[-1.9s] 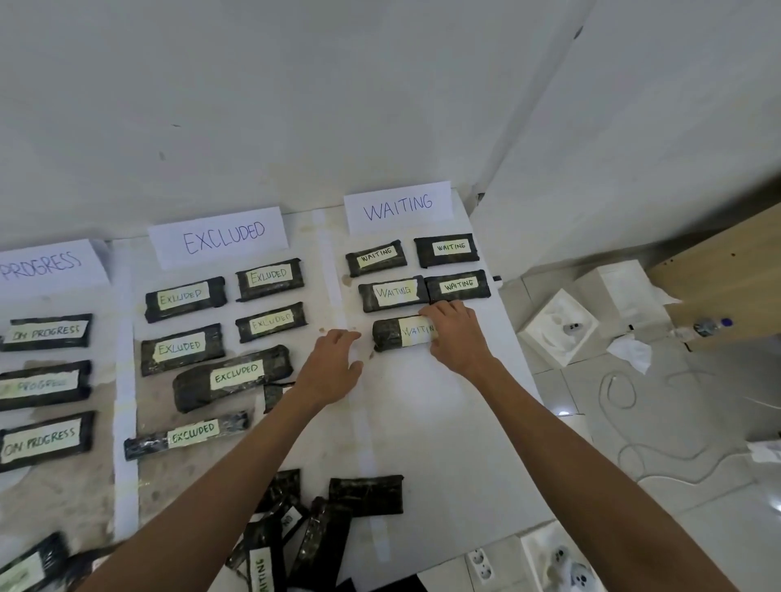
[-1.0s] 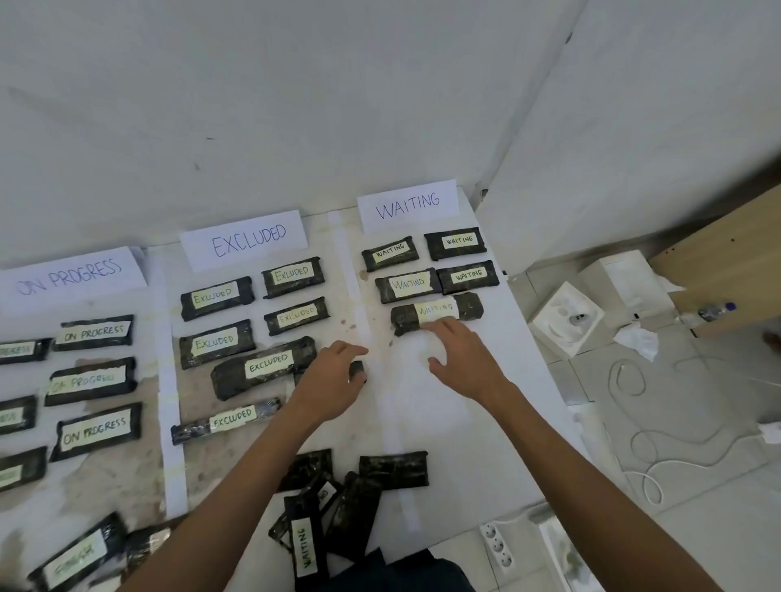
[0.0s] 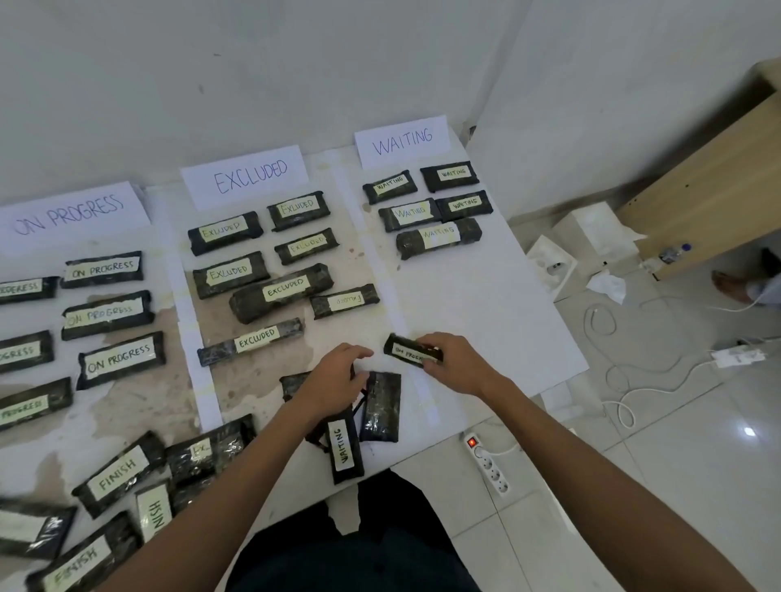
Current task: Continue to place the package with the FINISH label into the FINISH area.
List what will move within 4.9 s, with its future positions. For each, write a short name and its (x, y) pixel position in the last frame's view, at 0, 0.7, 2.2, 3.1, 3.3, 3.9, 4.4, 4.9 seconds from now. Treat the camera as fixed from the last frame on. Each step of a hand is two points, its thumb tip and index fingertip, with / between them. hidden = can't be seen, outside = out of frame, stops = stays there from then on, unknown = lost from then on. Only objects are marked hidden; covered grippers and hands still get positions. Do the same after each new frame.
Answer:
small black ON PROGRESS package: (412, 352) (381, 343) (147, 398) (174, 389) stops
black FINISH package: (118, 472) (118, 472) (118, 472) (62, 468) (21, 469) outside outside outside
wide black EXCLUDED package: (27, 527) (27, 527) (6, 519) (30, 518) stops
left hand: (365, 369)/(372, 350) (354, 345)/(355, 340) (53, 524)/(52, 487) outside outside outside outside outside
right hand: (424, 361)/(414, 347) (390, 359)/(377, 321) (136, 431)/(113, 403) (76, 486)/(48, 453) (33, 490)/(4, 453) outside outside outside

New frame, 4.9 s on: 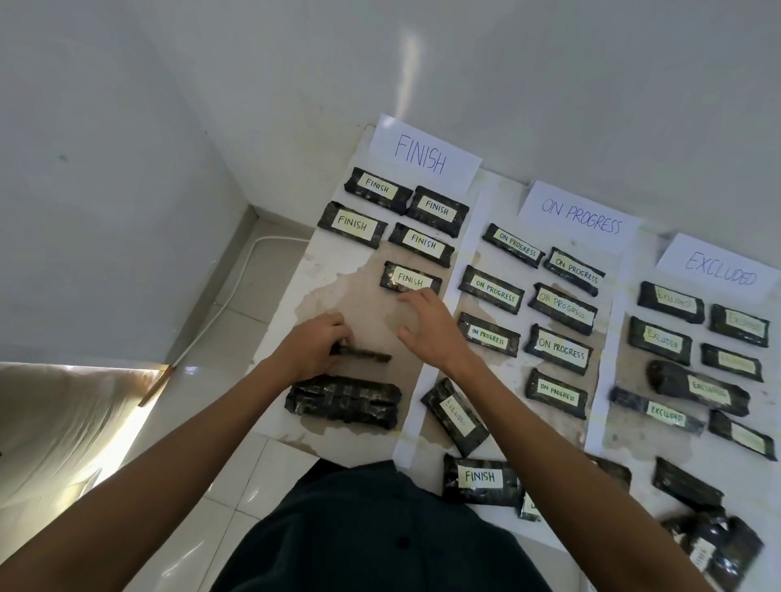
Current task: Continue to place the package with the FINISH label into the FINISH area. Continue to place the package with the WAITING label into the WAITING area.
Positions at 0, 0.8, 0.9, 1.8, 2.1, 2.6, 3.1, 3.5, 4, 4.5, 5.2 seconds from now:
black FINISH package: (354, 352) (367, 321) (363, 308) (341, 268) (337, 267) (337, 267) (337, 267) (337, 267) (337, 267) (337, 267) hidden
large black WAITING package: (343, 402) (343, 402) (343, 402) (343, 402) (342, 400) (367, 376) (454, 357) (537, 391) (647, 433) (741, 461) outside
left hand: (335, 358)/(348, 341) (352, 343)/(353, 295) (346, 329)/(349, 286) (327, 295)/(336, 266) (316, 357)/(326, 333) (303, 336)/(317, 332) (414, 370)/(421, 366) (494, 398)/(491, 385) (609, 425)/(600, 408) (702, 450)/(687, 433) outside
right hand: (401, 326)/(398, 297) (392, 325)/(393, 305) (384, 313)/(387, 295) (371, 324)/(364, 308) (336, 415)/(339, 367) (363, 407)/(367, 352) (449, 389)/(445, 344) (564, 405)/(560, 388) (677, 453)/(670, 439) (758, 502)/outside outside

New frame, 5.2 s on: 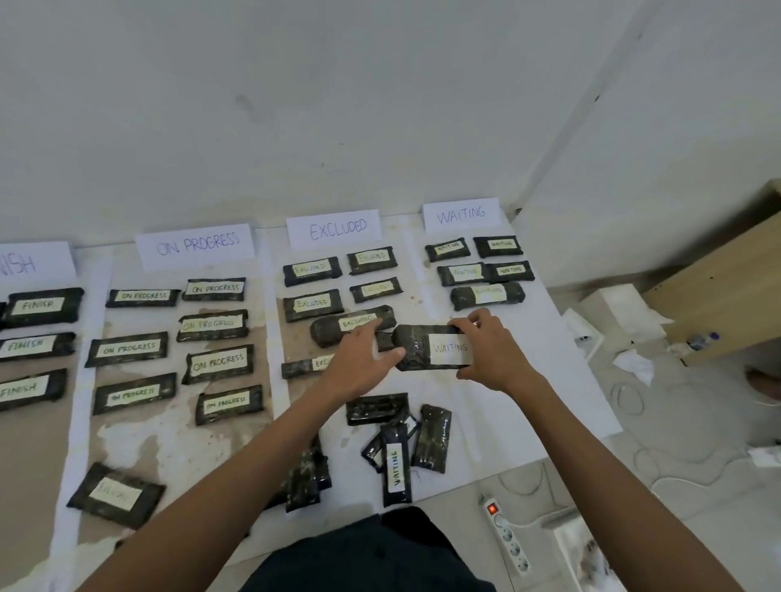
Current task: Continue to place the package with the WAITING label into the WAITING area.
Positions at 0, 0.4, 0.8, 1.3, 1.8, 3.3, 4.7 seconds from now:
large black WAITING package: (442, 347) (503, 332) stops
short black WAITING package: (432, 437) (432, 437) (432, 437) (432, 437) (432, 437) (446, 400) (539, 362)
left hand: (402, 347)/(379, 317) (461, 341)/(444, 312) (474, 340)/(463, 314) (473, 344)/(463, 321) (428, 410)/(425, 386) (434, 406)/(426, 396) (423, 426)/(410, 396)
right hand: (455, 374)/(451, 322) (519, 351)/(511, 309) (518, 342)/(507, 306) (508, 346)/(497, 311) (455, 413)/(440, 376) (466, 421)/(461, 401) (475, 391)/(463, 373)

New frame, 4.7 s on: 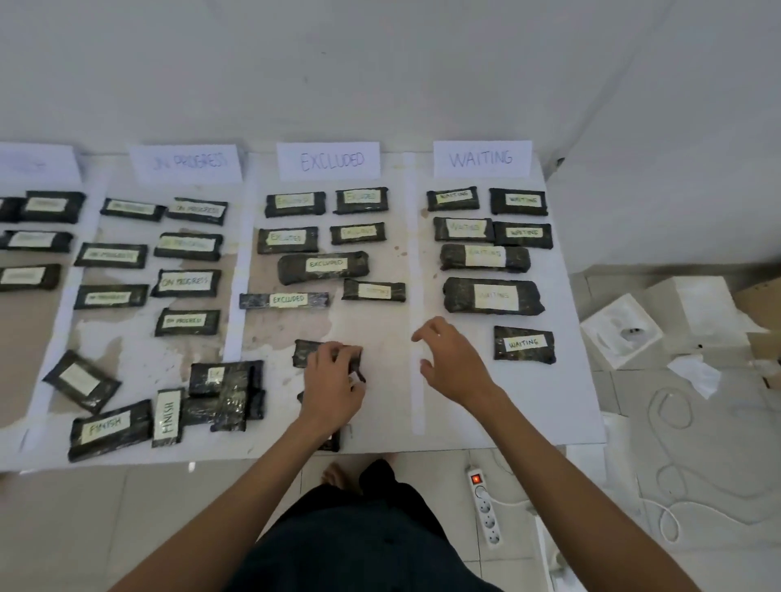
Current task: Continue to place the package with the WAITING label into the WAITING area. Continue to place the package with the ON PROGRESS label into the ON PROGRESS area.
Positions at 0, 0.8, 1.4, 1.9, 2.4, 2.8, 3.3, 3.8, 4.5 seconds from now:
slim black WAITING package: (330, 433) (327, 398) (394, 366) (450, 337) stops
black ON PROGRESS package: (325, 355) (325, 355) (325, 355) (325, 355) (330, 355) (323, 355) (302, 351) (281, 358) (140, 334)
left hand: (358, 383)/(355, 351) (307, 415)/(310, 396) (380, 357)/(386, 345) (346, 352)/(367, 337) (304, 378)/(326, 354) (300, 376)/(312, 346) (277, 371)/(275, 360) (269, 363)/(273, 348) (124, 353)/(127, 346)
right hand: (424, 360)/(415, 338) (345, 390)/(350, 357) (424, 387)/(412, 363) (465, 360)/(456, 335) (395, 358)/(384, 330) (368, 362)/(358, 337) (326, 341)/(332, 335) (278, 323)/(276, 311) (162, 349)/(153, 320)

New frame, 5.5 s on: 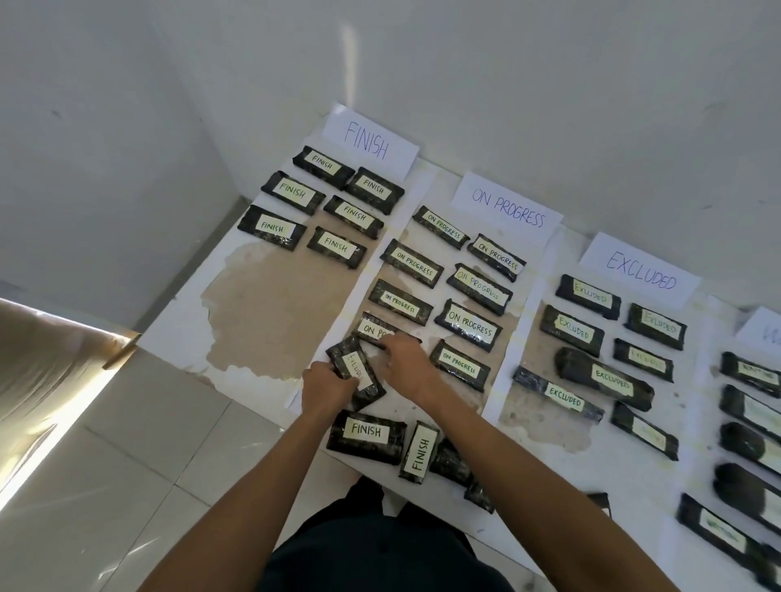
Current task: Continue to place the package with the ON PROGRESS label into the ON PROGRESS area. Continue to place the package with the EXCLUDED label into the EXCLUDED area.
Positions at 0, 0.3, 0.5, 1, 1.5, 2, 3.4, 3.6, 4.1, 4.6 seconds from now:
black ON PROGRESS package: (386, 333) (387, 335) (387, 335) (387, 335) (387, 335) (387, 335) (387, 335) (388, 337) (390, 328) (403, 302)
wide black EXCLUDED package: (355, 371) (347, 364) (350, 363) (466, 405) (542, 434) (549, 438) stops
black ON PROGRESS package: (597, 504) (597, 504) (597, 504) (597, 504) (597, 504) (571, 519) (376, 371) (373, 368) (379, 352) (394, 323)
black ON PROGRESS package: (400, 302) (400, 302) (400, 302) (400, 302) (400, 302) (400, 302) (400, 302) (400, 302) (400, 302) (413, 274)
left hand: (357, 384)/(344, 378) (345, 374)/(331, 359) (348, 373)/(323, 340) (452, 411)/(434, 382) (499, 472)/(518, 442) (510, 486)/(525, 453) (351, 359)/(361, 348) (354, 357)/(370, 327) (377, 343)/(382, 316) (389, 317)/(398, 287)
right hand: (382, 358)/(383, 345) (358, 371)/(361, 356) (370, 367)/(376, 345) (471, 434)/(475, 389) (562, 463)/(556, 427) (580, 542)/(560, 500) (395, 381)/(411, 373) (378, 377)/(392, 338) (381, 361)/(394, 325) (394, 331)/(407, 299)

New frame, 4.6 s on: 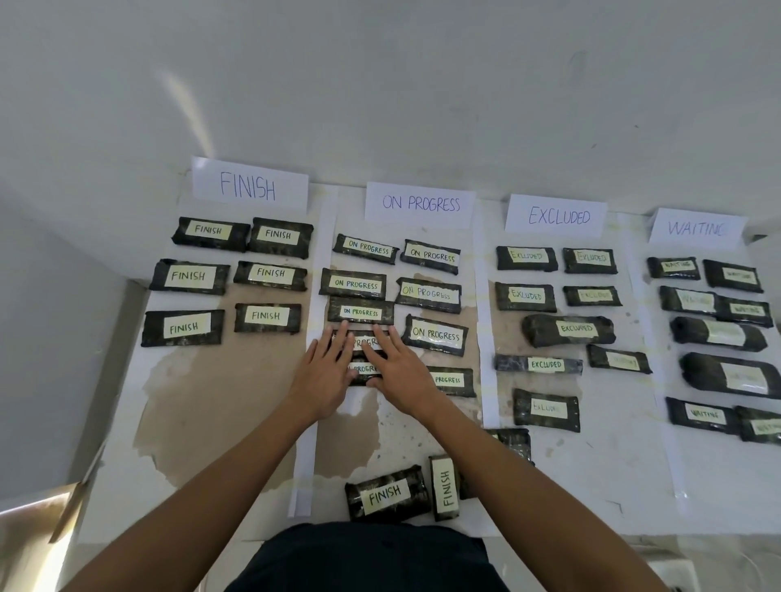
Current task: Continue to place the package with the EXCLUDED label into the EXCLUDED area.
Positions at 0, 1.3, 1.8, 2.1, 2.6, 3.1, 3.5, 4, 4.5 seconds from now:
black EXCLUDED package: (503, 441) (503, 441) (503, 441) (493, 447) (539, 422) (618, 415) (612, 402) (626, 408) (626, 408)
glossy black FINISH package: (517, 449) (517, 449) (517, 449) (517, 449) (517, 449) (517, 449) (517, 449) (507, 483) (534, 427)
left hand: (356, 366)/(351, 331) (377, 407)/(393, 377) (446, 453)/(455, 431) (468, 452)/(478, 427) (504, 412)/(505, 391) (530, 442)/(543, 413) (545, 415)/(534, 395) (505, 441)/(512, 429) (516, 433)/(517, 421)
right hand: (367, 378)/(365, 338) (464, 393)/(436, 372) (504, 450)/(480, 417) (498, 455)/(481, 419) (541, 439)/(526, 398) (628, 425)/(601, 391) (621, 412)/(597, 382) (550, 495)/(525, 472) (551, 446)/(544, 425)

